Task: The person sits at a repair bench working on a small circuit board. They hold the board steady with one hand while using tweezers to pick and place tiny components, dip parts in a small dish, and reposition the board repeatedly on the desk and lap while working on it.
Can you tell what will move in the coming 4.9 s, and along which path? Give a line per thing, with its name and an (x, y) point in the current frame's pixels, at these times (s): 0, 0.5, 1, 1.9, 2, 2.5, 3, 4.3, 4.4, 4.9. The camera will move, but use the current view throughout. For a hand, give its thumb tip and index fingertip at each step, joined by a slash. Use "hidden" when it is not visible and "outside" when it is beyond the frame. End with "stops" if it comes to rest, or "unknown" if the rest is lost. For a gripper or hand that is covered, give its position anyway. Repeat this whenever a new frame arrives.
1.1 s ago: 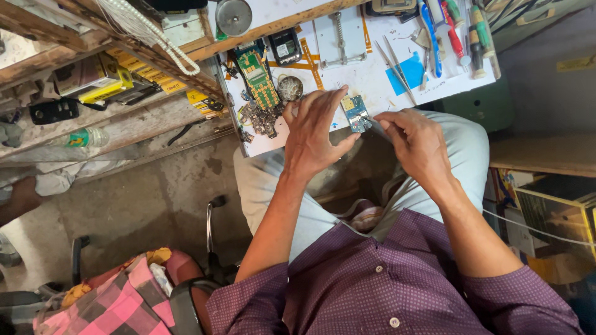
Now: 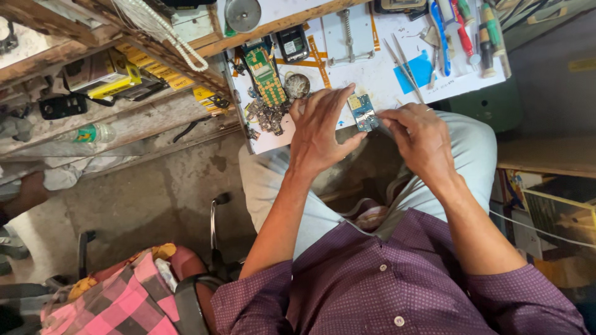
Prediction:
right hand: (387, 123)/(381, 113) (386, 127)/(382, 118) (393, 123)/(391, 117) (396, 130)/(387, 120) (396, 128)/(385, 120) (390, 124)/(383, 115) (396, 125)/(387, 117) (408, 128)/(394, 118) (408, 129)/(391, 120) (398, 122)/(385, 112)

